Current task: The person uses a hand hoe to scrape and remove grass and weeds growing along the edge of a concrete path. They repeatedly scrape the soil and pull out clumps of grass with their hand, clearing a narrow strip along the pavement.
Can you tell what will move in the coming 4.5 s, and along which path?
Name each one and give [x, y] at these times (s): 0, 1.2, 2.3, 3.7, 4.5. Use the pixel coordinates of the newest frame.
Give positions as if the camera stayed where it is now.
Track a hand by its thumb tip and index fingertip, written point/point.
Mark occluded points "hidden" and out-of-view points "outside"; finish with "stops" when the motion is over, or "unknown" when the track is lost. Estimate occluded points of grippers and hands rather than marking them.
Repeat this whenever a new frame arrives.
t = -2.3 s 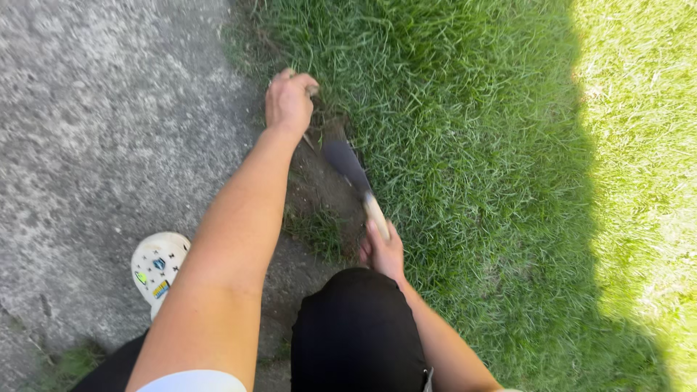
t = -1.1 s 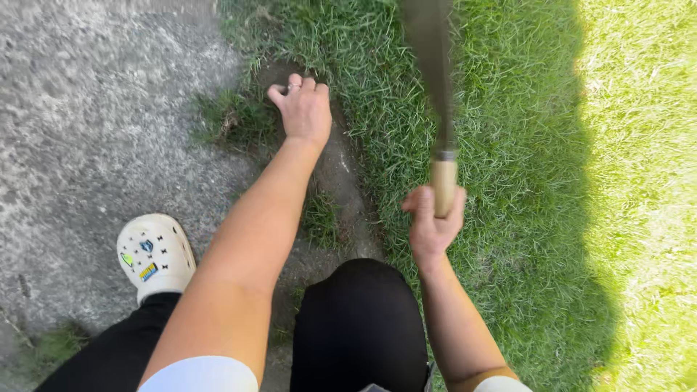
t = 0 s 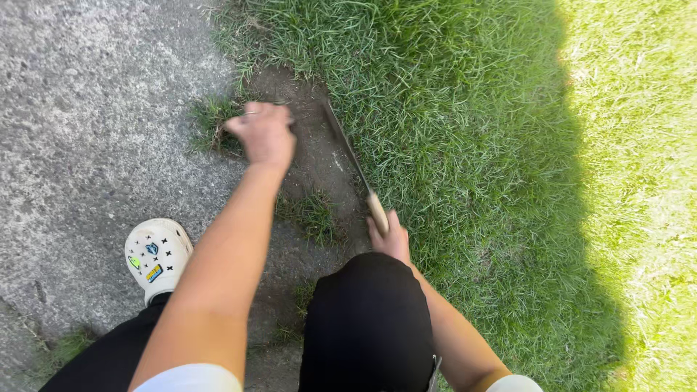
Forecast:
machete with wooden handle: [358, 169] [454, 85] [341, 127] [330, 129] [411, 46]
large green turf clump: hidden [258, 32] [258, 32] [258, 14] [144, 55]
left hand: [281, 125]/[286, 120] [298, 73]/outside [250, 8]/outside [265, 25]/[261, 16] [297, 78]/[292, 38]
right hand: [370, 222]/[383, 222] [454, 96]/[486, 89] [354, 177]/[356, 163] [341, 146]/[342, 137] [382, 118]/[397, 117]

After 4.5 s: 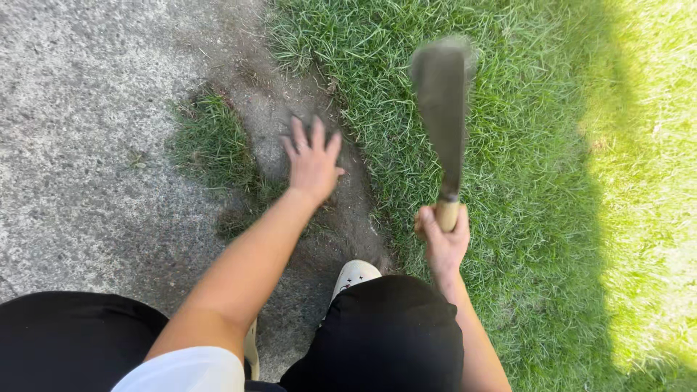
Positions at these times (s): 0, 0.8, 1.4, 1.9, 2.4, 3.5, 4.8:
machete with wooden handle: [449, 152] [339, 102] [325, 68] [317, 50] [306, 39] [307, 69] [501, 34]
small green grass tuft: hidden [292, 50] [292, 50] [292, 50] [292, 50] [273, 23] hidden
left hand: [340, 168]/[336, 135] [253, 131]/[205, 92] [228, 109]/[212, 90] [228, 113]/[214, 97] [225, 105]/[209, 86] [226, 107]/[209, 88] [313, 132]/[313, 131]
right hand: [424, 216]/[436, 212] [345, 145]/[357, 141] [336, 106]/[346, 101] [325, 90]/[340, 88] [321, 82]/[332, 77] [323, 97]/[316, 111] [523, 67]/[542, 58]

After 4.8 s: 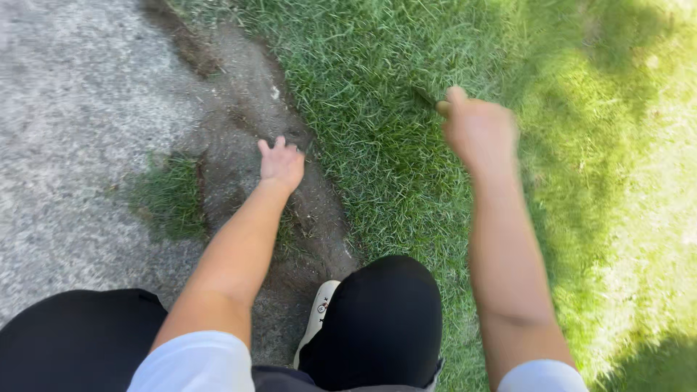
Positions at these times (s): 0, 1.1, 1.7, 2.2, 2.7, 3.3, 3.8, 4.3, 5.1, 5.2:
machete with wooden handle: [433, 102] [461, 223] [445, 208] hidden hidden [346, 4] [283, 21] [284, 17] [269, 49] [268, 34]
left hand: [293, 168]/[294, 167] [314, 229]/[326, 187] [255, 225]/[254, 171] outside outside [179, 71]/[168, 37] [172, 13]/outside [233, 11]/outside [218, 8]/outside outside
right hand: [451, 126]/[463, 120] [459, 267]/[473, 252] [455, 255]/[474, 241] [392, 104]/[392, 104] [374, 116]/[377, 114] [363, 50]/[378, 15] [290, 65]/[302, 59] [280, 56]/[293, 58] [270, 69]/[282, 68] [272, 69]/[284, 71]

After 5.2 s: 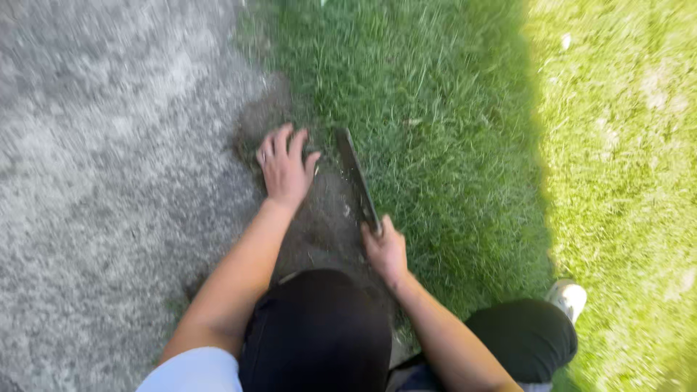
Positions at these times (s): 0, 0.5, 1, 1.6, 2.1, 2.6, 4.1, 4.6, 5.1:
machete with wooden handle: [362, 191] [381, 177] [386, 193] [419, 193] [366, 196] [354, 193] [375, 174] [372, 168] [377, 116]
grass clump with pale stems: [285, 139] [285, 139] [285, 139] [285, 139] [285, 139] [285, 139] [293, 128] [290, 156] [292, 140]
left hand: [315, 165]/[304, 145] [323, 168]/[311, 145] [334, 177]/[334, 165] [328, 172]/[325, 174] [324, 175]/[322, 175] [312, 144]/[299, 113] [306, 140]/[301, 126] [314, 146]/[298, 122] [306, 133]/[294, 121]
right hand: [367, 226]/[377, 226] [379, 223]/[387, 229] [384, 235]/[394, 240] [379, 217]/[385, 225] [373, 227]/[380, 230] [356, 218]/[368, 218] [379, 226]/[388, 228] [369, 221]/[381, 225] [365, 186]/[376, 191]

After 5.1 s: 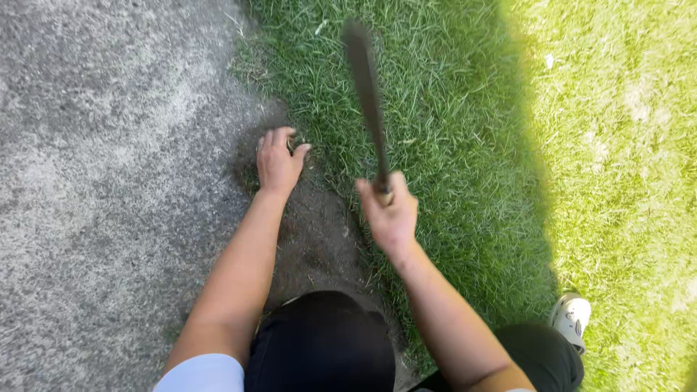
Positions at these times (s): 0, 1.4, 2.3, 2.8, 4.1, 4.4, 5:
machete with wooden handle: [374, 125] [397, 88] [422, 115] [366, 163] [406, 184] [368, 220] [363, 207]
grass clump with pale stems: [290, 150] [287, 148] [216, 184] stops
left hand: [303, 144]/[292, 132] [296, 143]/[291, 137] [310, 129]/[307, 127] [286, 149]/[287, 126] [311, 186]/[305, 180] [318, 182]/[324, 175] [320, 177]/[319, 177]
right hand: [364, 194]/[375, 199] [358, 162]/[367, 167] [383, 176]/[390, 174] [373, 209]/[383, 209] [381, 234]/[389, 236] [365, 255]/[374, 257] [371, 245]/[379, 253]

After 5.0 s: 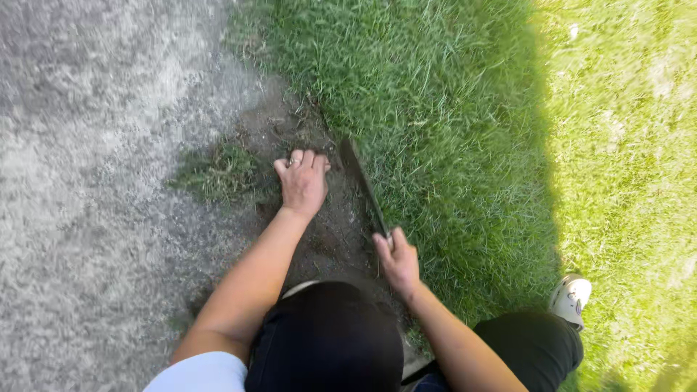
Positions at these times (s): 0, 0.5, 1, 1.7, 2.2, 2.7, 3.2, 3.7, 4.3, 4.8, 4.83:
machete with wooden handle: [369, 198] [375, 195] [335, 131] [353, 47] [344, 16] outside [335, 89] [331, 157] [309, 139] [321, 133] [326, 145]
round clod of soil and grass: hidden hidden [296, 79] [296, 79] [296, 79] [296, 79] [296, 79] [290, 85] [298, 82] [263, 47] [269, 39]
left hand: [323, 167]/[323, 167] [269, 150]/[269, 132] [280, 140]/[240, 100] [280, 139]/[240, 99] [281, 141]/[239, 101] [280, 137]/[240, 98] [280, 142]/[241, 104] [267, 145]/[240, 103] [267, 150]/[242, 109] [277, 77]/[238, 45] [289, 70]/[247, 26]
right hand: [378, 237]/[386, 246] [377, 233]/[388, 232] [347, 168]/[359, 169] [359, 134]/[364, 140] [347, 104]/[352, 115] [338, 79]/[339, 94] [337, 126]/[340, 128] [346, 190]/[346, 174] [319, 159]/[318, 143] [346, 174]/[351, 143] [354, 184]/[359, 154]

